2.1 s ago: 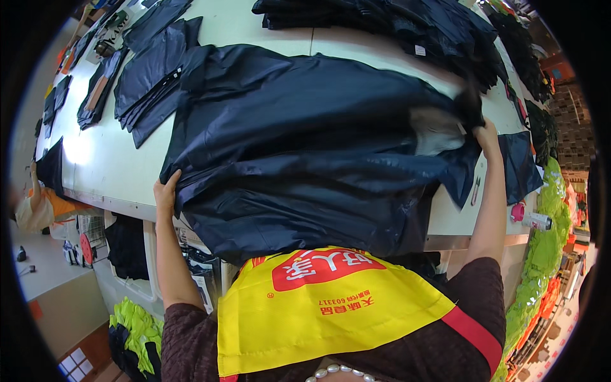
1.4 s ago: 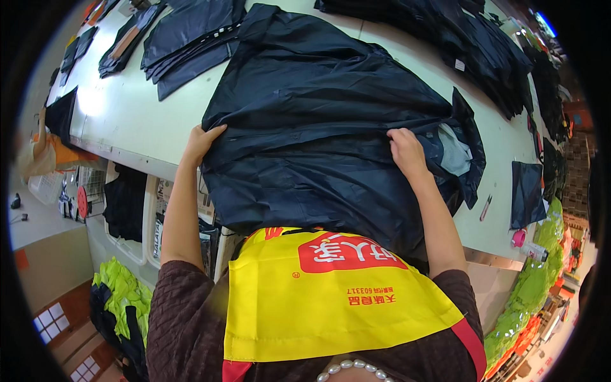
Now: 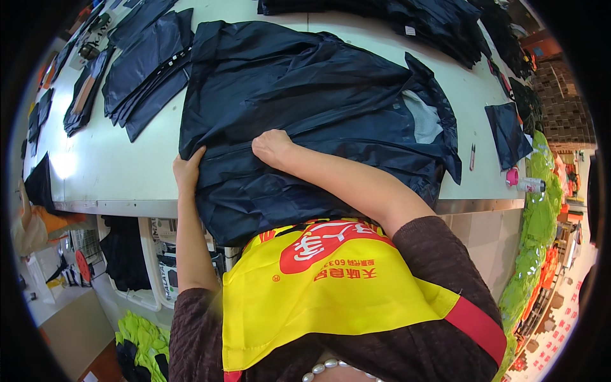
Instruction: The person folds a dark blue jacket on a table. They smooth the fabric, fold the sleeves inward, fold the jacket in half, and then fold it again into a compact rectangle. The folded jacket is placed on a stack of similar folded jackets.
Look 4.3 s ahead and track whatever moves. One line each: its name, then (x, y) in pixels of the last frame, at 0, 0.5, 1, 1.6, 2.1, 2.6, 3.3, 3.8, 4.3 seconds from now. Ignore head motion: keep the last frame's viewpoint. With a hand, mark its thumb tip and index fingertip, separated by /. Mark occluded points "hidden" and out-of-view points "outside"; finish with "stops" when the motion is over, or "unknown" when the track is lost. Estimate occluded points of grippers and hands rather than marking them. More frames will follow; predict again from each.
dark blue jacket: (305, 134) (311, 132) (313, 131) (323, 114) (322, 117) (316, 114) (308, 119) (290, 118) (279, 123)
left hand: (203, 148)/(196, 148) (202, 148)/(193, 150) (193, 136)/(166, 133) (356, 127)/(355, 116) (356, 113)/(350, 110) (353, 117)/(350, 116) (362, 114)/(350, 103) (212, 142)/(213, 137) (196, 139)/(196, 135)
right hand: (265, 152)/(266, 151) (296, 134)/(298, 133) (423, 111)/(425, 110) (409, 119)/(411, 98) (416, 114)/(416, 110) (416, 117)/(417, 112) (422, 113)/(430, 111) (279, 127)/(274, 121) (285, 119)/(285, 113)

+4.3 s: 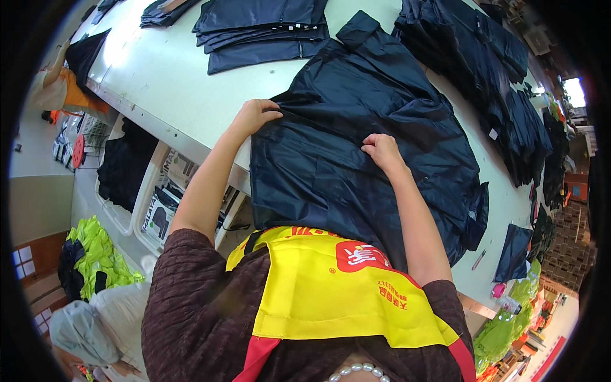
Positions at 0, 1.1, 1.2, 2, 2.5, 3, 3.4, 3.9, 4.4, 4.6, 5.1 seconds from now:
dark blue jacket: (358, 148) (396, 170) (398, 172) (377, 182) (282, 104) (453, 186) (394, 162) (384, 151) (399, 164) (397, 165) (389, 151)
left hand: (277, 114)/(277, 109) (278, 112)/(274, 96) (294, 120)/(291, 105) (279, 237)/(292, 210) unknown
right hand: (364, 148)/(365, 142) (467, 228)/(476, 227) (467, 235)/(475, 238) (398, 180)/(418, 177) (482, 210)/(499, 204) (489, 297)/(488, 280) (434, 271)/(459, 275) (456, 260)/(465, 257) (489, 222)/(491, 227) (454, 230)/(468, 227) (459, 235)/(467, 237)

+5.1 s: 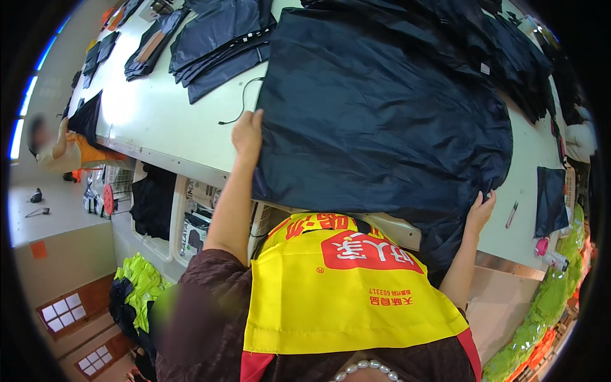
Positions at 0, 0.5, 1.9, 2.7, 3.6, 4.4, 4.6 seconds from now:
dark blue jacket: (372, 119) (381, 118) (382, 109) (396, 128) (393, 114) (370, 128) (378, 137)
left hand: (262, 112)/(254, 120) (262, 86)/(254, 92) (306, 90)/(281, 71) (418, 211)/(432, 203) (400, 224)/(413, 205) (327, 170)/(324, 170) (230, 110)/(228, 99)
right hand: (482, 191)/(492, 191) (483, 192)/(489, 192) (446, 124)/(466, 117) (419, 264)/(437, 266) (414, 167)/(418, 154) (420, 209)/(424, 183) (424, 228)/(423, 203)

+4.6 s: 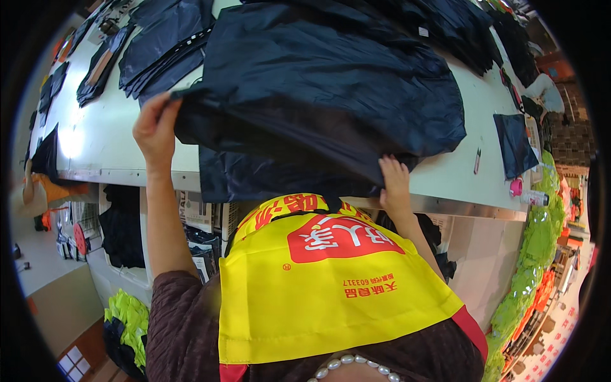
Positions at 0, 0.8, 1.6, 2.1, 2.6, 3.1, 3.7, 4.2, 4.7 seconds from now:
dark blue jacket: (320, 100) (315, 108) (315, 109) (314, 110) (321, 112) (322, 113) (324, 121) (326, 114) (322, 104)
left hand: (176, 102)/(173, 91) (197, 175)/(211, 180) (177, 141)/(175, 130) (206, 185)/(214, 170) (212, 194)/(214, 171) (201, 205)/(207, 188) (203, 116)/(189, 108) (237, 135)/(224, 124) (212, 38)/(221, 46)
right hand: (389, 186)/(381, 160) (420, 134)/(424, 137) unknown

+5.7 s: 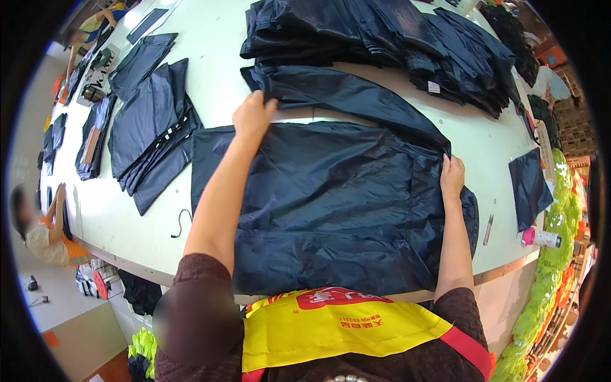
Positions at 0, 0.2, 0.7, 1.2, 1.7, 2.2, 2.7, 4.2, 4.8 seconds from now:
dark blue jacket: (329, 196) (338, 202) (335, 216) (314, 206) (317, 205) (329, 206) (331, 196) (338, 237) (352, 232)
left hand: (277, 97)/(257, 97) (226, 62)/(229, 68) (212, 179)/(208, 175) (163, 182)/(171, 189) (186, 144)/(186, 151) (221, 159)/(216, 144) (222, 143)/(203, 124) (230, 246)/(224, 236) (296, 232)/(289, 220)
right hand: (446, 157)/(449, 156) (456, 162)/(458, 157) (414, 179)/(417, 166) (380, 175)/(392, 147) (378, 175)/(391, 146) (402, 181)/(424, 156) (423, 148)/(437, 123) (291, 286)/(270, 256) (271, 285)/(258, 266)

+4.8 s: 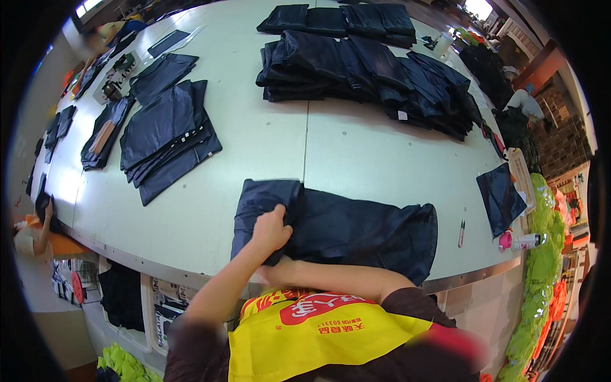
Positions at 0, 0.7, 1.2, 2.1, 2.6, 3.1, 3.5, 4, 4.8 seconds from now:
dark blue jacket: (334, 229) (329, 233) (329, 231) (364, 246) (364, 244) (302, 231) (300, 206) (282, 219) (267, 215)
folded dark blue trousers: (377, 62) (370, 65) (322, 150) (315, 242) hidden hidden hidden hidden hidden
left hand: (286, 226)/(281, 216) (296, 232)/(286, 226) (313, 247)/(301, 226) (319, 261)/(320, 226) unknown
right hand: (260, 282)/(248, 263) (385, 92)/(388, 84) (384, 209)/(374, 189) (441, 248)/(453, 248) (462, 222)/(460, 223) (244, 259)/(241, 247) (300, 279)/(293, 272) (304, 292)/(302, 289) (264, 245)/(275, 208)

